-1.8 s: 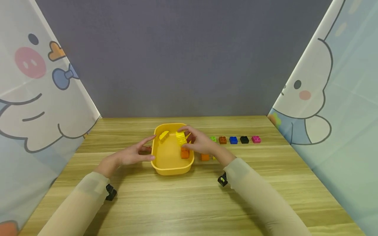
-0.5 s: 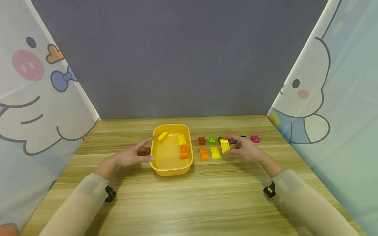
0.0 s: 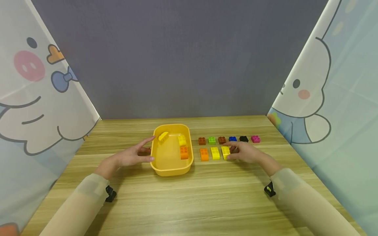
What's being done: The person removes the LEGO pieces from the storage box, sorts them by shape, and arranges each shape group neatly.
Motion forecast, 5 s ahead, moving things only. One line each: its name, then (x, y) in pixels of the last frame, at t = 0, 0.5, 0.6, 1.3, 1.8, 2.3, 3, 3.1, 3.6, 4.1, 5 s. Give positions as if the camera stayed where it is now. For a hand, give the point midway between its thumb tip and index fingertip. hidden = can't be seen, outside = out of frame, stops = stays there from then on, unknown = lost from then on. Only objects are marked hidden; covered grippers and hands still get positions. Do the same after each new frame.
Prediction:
yellow curved LEGO brick: (163, 136) (163, 136) (163, 136) (163, 136) (163, 136) (163, 136) (163, 136) (163, 136) (162, 141) (164, 144) (171, 138)
right hand: (225, 153) (225, 152) (226, 152) (228, 148) (210, 145) (182, 141) (160, 138) (159, 138) (160, 144) (161, 144) (168, 140)

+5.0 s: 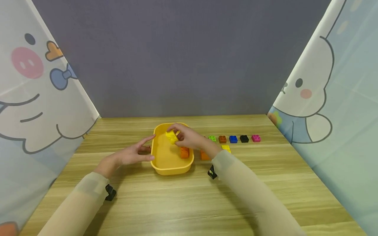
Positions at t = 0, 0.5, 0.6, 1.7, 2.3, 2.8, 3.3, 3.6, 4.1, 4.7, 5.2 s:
yellow curved LEGO brick: (171, 137) (190, 139) (196, 139) (236, 146) (238, 151) stops
right hand: (169, 139) (189, 141) (195, 141) (238, 148) (240, 151) (238, 151) (239, 150) (242, 148) (220, 143) (181, 147) (177, 152)

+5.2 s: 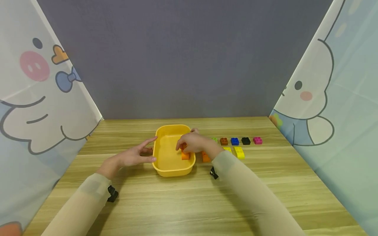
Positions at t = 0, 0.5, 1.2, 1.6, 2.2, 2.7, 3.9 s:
orange curved LEGO brick: (185, 153) (178, 157) (177, 160) (177, 161) (173, 158) (172, 154) (243, 143)
right hand: (178, 153) (172, 157) (168, 160) (168, 162) (168, 161) (168, 157) (243, 144)

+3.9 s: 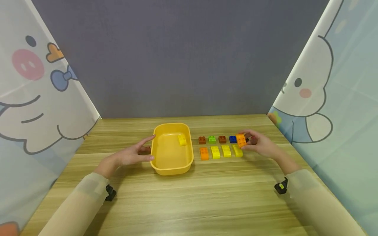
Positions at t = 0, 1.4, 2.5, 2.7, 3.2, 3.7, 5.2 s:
orange curved LEGO brick: (241, 141) (249, 150) stops
yellow curved LEGO brick: (182, 140) (182, 140) (182, 140) (182, 140) (180, 139) (177, 144) (174, 135)
right hand: (241, 142) (251, 149) (211, 137) (196, 135) (176, 138) (174, 145) (170, 136)

